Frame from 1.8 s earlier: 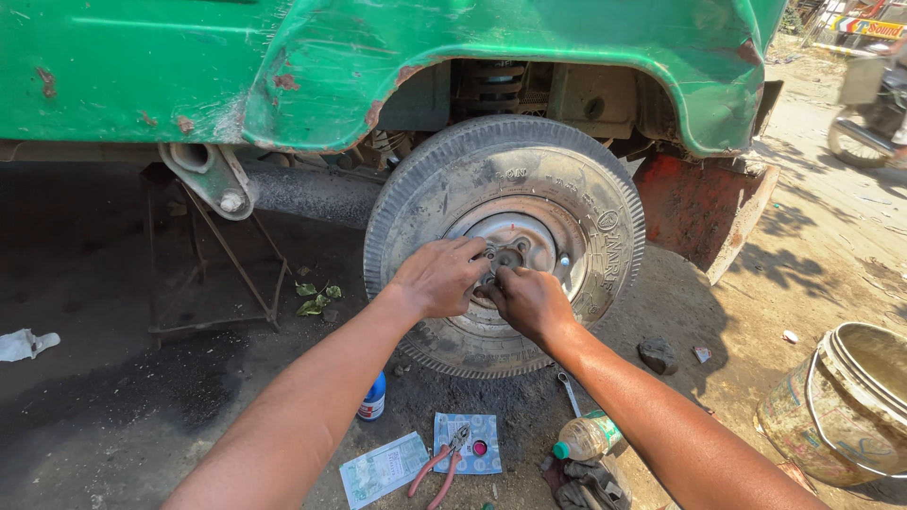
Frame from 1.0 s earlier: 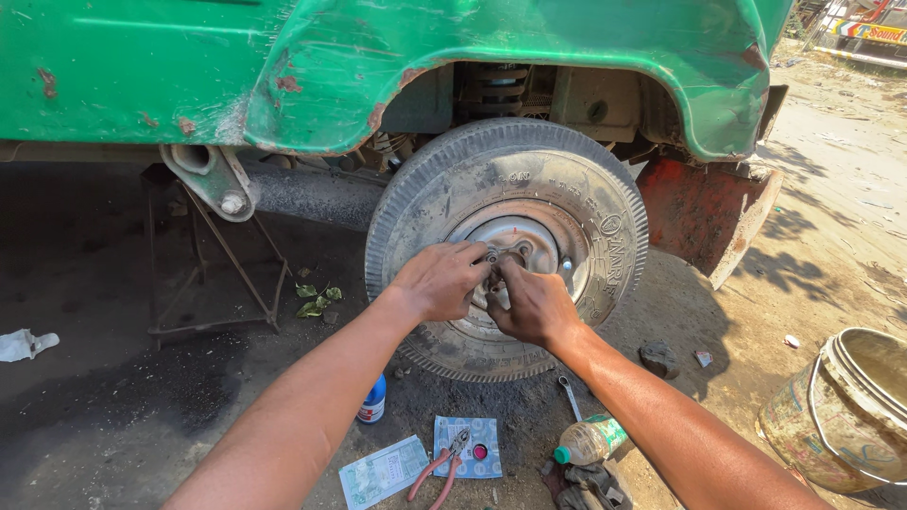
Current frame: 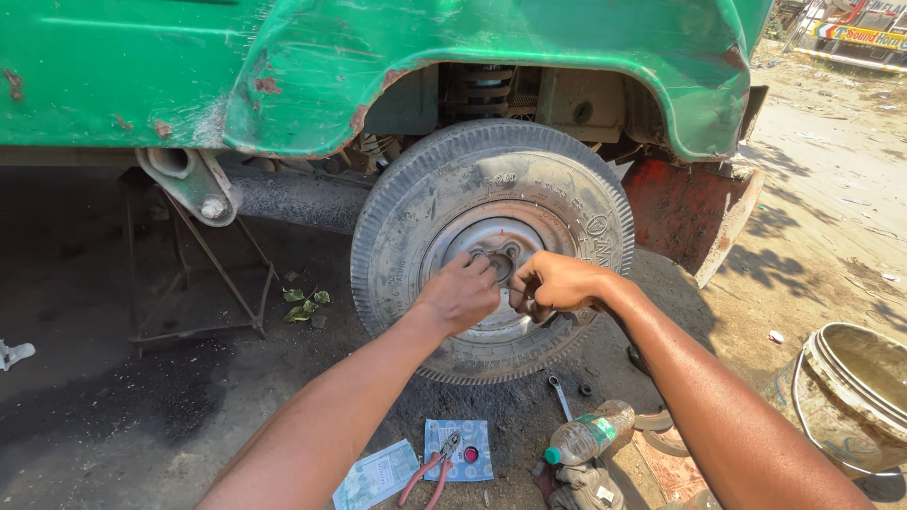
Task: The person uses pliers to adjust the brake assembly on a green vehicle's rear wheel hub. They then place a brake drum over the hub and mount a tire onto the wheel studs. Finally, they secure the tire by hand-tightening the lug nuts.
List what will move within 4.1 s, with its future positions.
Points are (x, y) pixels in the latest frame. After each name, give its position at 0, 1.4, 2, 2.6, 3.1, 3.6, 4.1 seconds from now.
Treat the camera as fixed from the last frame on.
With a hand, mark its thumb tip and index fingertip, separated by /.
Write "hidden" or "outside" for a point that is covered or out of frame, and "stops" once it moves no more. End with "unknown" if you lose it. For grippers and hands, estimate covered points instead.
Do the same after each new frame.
left hand: (479, 294)/(476, 293) (465, 290)/(467, 283) (465, 290)/(467, 284) (466, 289)/(467, 284) (466, 290)/(467, 284) (466, 292)/(467, 286) (472, 264)/(471, 258)
right hand: (544, 306)/(522, 306) (510, 260)/(514, 247) (507, 268)/(527, 261) (508, 257)/(522, 253) (508, 257)/(522, 254) (515, 263)/(534, 260) (510, 260)/(527, 259)

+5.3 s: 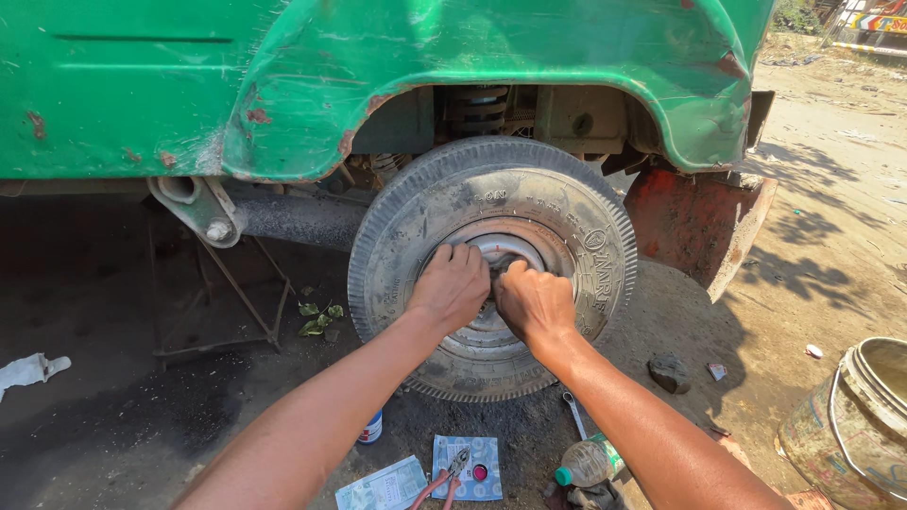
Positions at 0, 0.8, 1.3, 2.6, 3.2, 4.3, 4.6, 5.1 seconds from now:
left hand: (472, 281)/(468, 272) (458, 300)/(454, 292) (443, 346)/(442, 321) (436, 340)/(436, 325) (429, 340)/(431, 326) stops
right hand: (505, 276)/(522, 285) (498, 276)/(514, 291) (466, 313)/(505, 315) (482, 293)/(482, 316) (483, 292)/(481, 313) (469, 317)/(482, 314) (467, 318)/(481, 316) (473, 292)/(479, 314)

